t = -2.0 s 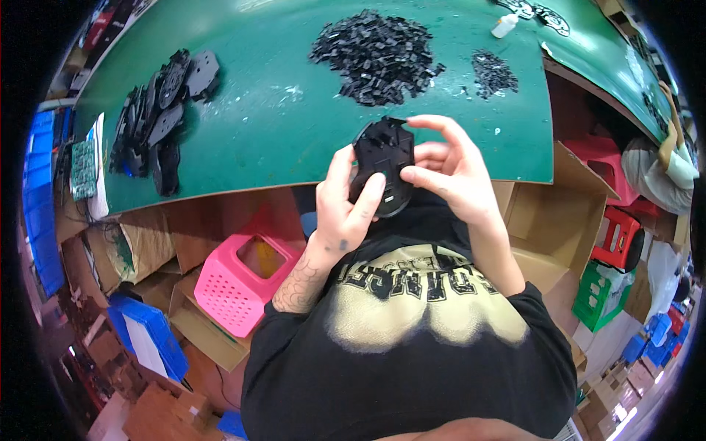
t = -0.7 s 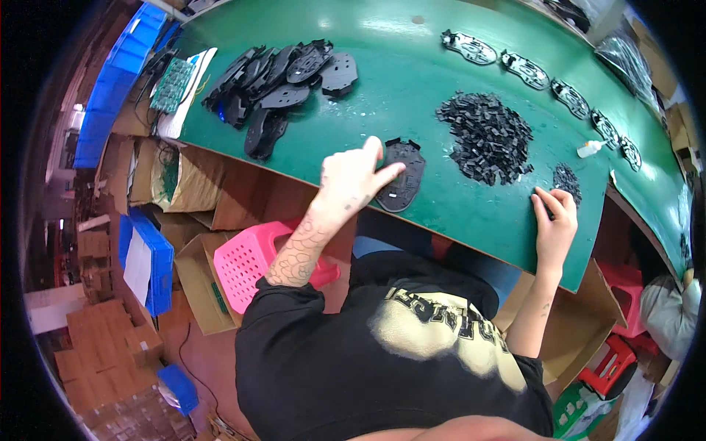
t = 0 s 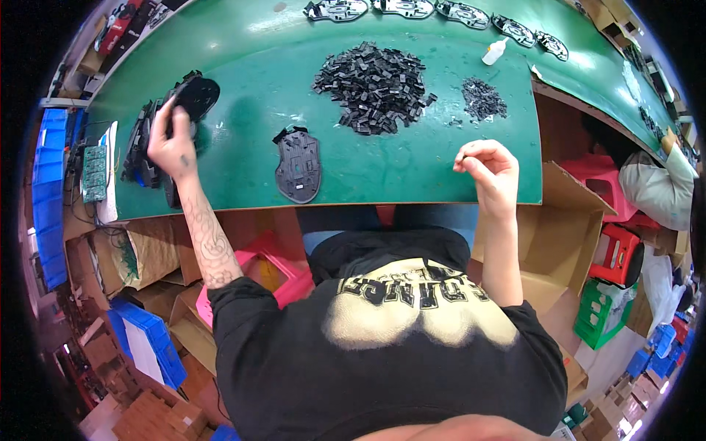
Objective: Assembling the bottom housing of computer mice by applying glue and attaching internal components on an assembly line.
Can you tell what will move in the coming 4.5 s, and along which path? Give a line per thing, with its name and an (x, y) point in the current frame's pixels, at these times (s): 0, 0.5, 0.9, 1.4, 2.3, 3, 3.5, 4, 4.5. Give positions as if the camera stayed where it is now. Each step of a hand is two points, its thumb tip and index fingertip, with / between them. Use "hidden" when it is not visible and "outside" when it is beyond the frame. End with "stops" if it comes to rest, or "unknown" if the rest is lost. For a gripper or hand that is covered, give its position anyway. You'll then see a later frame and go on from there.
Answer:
black mouse bottom housing: (193, 99) (406, 253) (373, 201) (374, 197) (344, 192) (366, 189) (351, 166) (336, 168) (338, 160)
black mouse bottom housing: (183, 136) (183, 136) (183, 136) (183, 136) (183, 136) (183, 136) (183, 136) (183, 136) (189, 151)
left hand: (178, 107)/(173, 97) (399, 264)/(398, 247) (375, 207)/(371, 183) (380, 205)/(373, 180) (341, 204)/(330, 166) (384, 210)/(351, 172) (288, 195)/(274, 158) (185, 149)/(180, 127) (185, 129)/(179, 117)
right hand: (463, 162)/(466, 154) (441, 206)/(443, 196) (408, 235)/(407, 225) (403, 228)/(401, 213) (460, 104)/(454, 99) (393, 183)/(401, 157) (378, 168)/(382, 164) (360, 164)/(383, 169) (426, 123)/(431, 144)

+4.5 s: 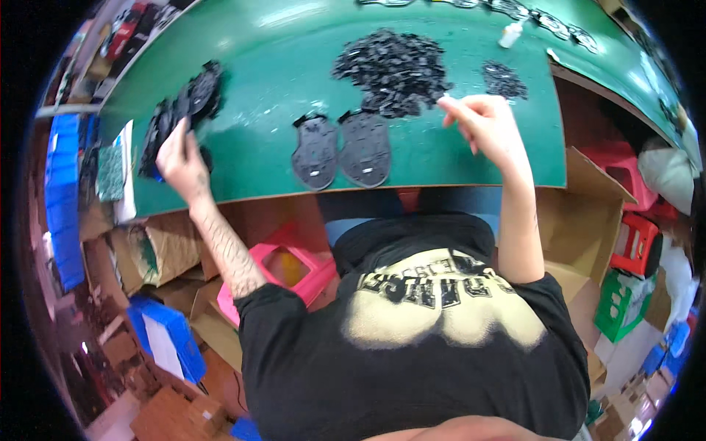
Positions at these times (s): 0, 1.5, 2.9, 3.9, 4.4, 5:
black mouse bottom housing: (197, 152) (403, 156) (367, 179) (359, 178) (379, 171) (383, 176)
left hand: (192, 131)/(185, 119) (390, 179)/(395, 157) (356, 181)/(348, 157) (353, 177)/(348, 158) (391, 174)/(393, 158) (395, 181)/(392, 159)
right hand: (443, 104)/(449, 126) (426, 199)/(427, 186) (450, 95)/(453, 84) (463, 80)/(460, 72) (418, 168)/(420, 158) (414, 174)/(409, 165)

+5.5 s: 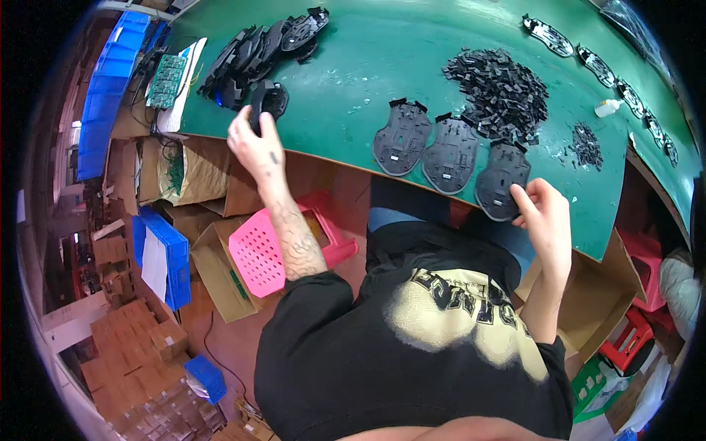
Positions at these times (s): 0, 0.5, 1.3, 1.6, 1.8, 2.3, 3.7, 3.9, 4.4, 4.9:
black mouse bottom housing: (502, 180) (514, 167) stops
black mouse bottom housing: (259, 107) (231, 100) (492, 167) (501, 175) (504, 177) (499, 181) (491, 169) (487, 178) (541, 193) (545, 193)
left hand: (265, 113)/(246, 108) (225, 113)/(221, 115) (475, 170)/(476, 141) (484, 179)/(488, 157) (487, 179)/(487, 156) (482, 189)/(479, 165) (480, 182)/(474, 157) (480, 191)/(469, 166) (247, 120)/(227, 129) (259, 114)/(244, 126)
right hand: (515, 187)/(523, 201) (565, 171)/(567, 168) (508, 212)/(510, 204) (506, 214)/(507, 203) (500, 216)/(505, 201) (494, 211)/(498, 187) (497, 190)/(504, 184) (496, 186)/(499, 167) (542, 201)/(547, 203) (544, 198)/(553, 212)

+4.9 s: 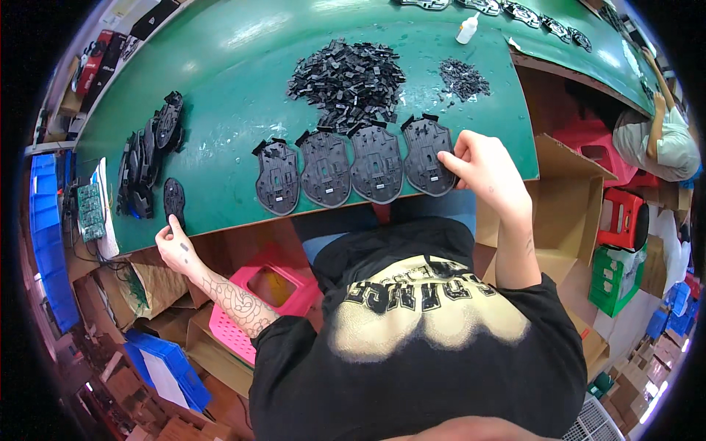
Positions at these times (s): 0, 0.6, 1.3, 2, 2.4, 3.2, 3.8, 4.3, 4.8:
black mouse bottom housing: (174, 203) (208, 239) (333, 204) (363, 184) (365, 181) (361, 204) (337, 204) (340, 201) (346, 187)
left hand: (171, 213)/(167, 229) (190, 230)/(168, 214) (322, 190)/(319, 169) (359, 162)/(356, 141) (363, 161)/(362, 146) (348, 193)/(342, 180) (321, 191)/(312, 170) (324, 188)/(317, 168) (337, 170)/(333, 158)
right hand: (443, 155)/(462, 162) (442, 101)/(449, 98) (427, 201)/(424, 192) (408, 210)/(402, 201) (399, 204)/(396, 191) (395, 211)/(389, 191) (403, 73)/(408, 68) (389, 82)/(391, 78) (419, 144)/(411, 133)

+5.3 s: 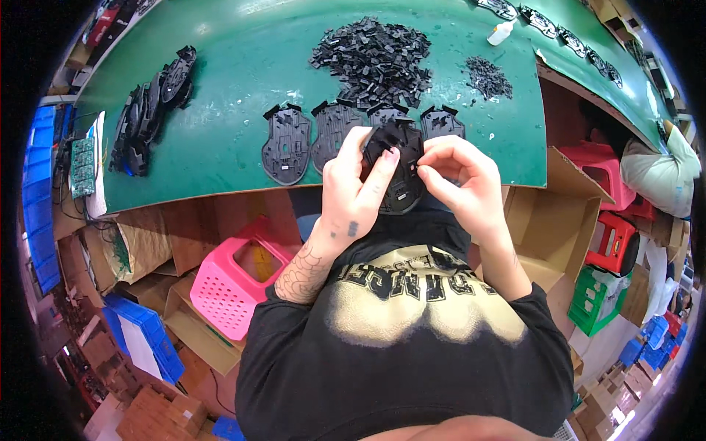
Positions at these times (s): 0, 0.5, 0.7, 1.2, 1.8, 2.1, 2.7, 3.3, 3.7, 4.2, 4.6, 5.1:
black mouse bottom housing: (394, 165) (456, 155) (497, 151) (486, 143) stops
small white glue bottle: (501, 33) (501, 33) (501, 33) (501, 33) (551, 65) (563, 170) (533, 173) (524, 173) (524, 180) (482, 179) (484, 171) (431, 177)
left hand: (390, 150)/(386, 142) (373, 150)/(367, 110) (223, 143)/(211, 120) (202, 151)/(196, 134) (203, 151)/(196, 134) (203, 149)/(196, 134) (201, 149)/(195, 134) (202, 148)/(196, 133) (202, 148)/(196, 133) (206, 148)/(202, 131) (207, 148)/(202, 131) (212, 147)/(209, 129)
right hand: (421, 173)/(424, 158) (470, 157)/(480, 129) (504, 150)/(513, 138) (507, 85)/(528, 90) (541, 70)/(546, 52) (574, 174)/(562, 162) (542, 165)/(535, 168) (519, 161)/(523, 168) (533, 172)/(523, 173) (467, 172)/(480, 169) (477, 164)/(483, 162) (409, 176)/(427, 165)

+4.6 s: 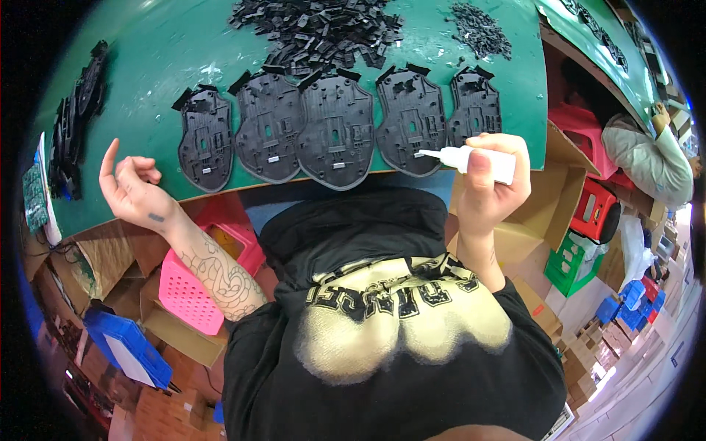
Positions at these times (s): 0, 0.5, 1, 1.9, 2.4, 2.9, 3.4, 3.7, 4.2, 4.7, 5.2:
black mouse bottom housing: (205, 139) (205, 139) (205, 139) (205, 139) (205, 139) (205, 139) (211, 147) (192, 38) outside outside outside
small white glue bottle: (478, 163) (402, 168) (396, 159) (309, 133) (237, 146) (251, 88) (572, 1) (600, 29) (591, 33) (593, 26) (588, 25)
left hand: (125, 158)/(117, 138) (128, 156)/(122, 135) (129, 156)/(122, 135) (135, 153)/(129, 134) (152, 141)/(153, 125) (151, 139)/(148, 120) (201, 124)/(202, 93) (167, 22)/(165, 1) outside (494, 31)/(483, 11) (455, 86)/(459, 64)
right hand: (466, 150)/(473, 144) (370, 164)/(396, 148) (365, 153)/(390, 136) (282, 133)/(306, 113) (215, 156)/(235, 130) (260, 72)/(256, 59) (585, 3)/outside (607, 41)/(600, 27) (599, 44)/(592, 29) (601, 38)/(593, 23) (596, 34)/(588, 19)

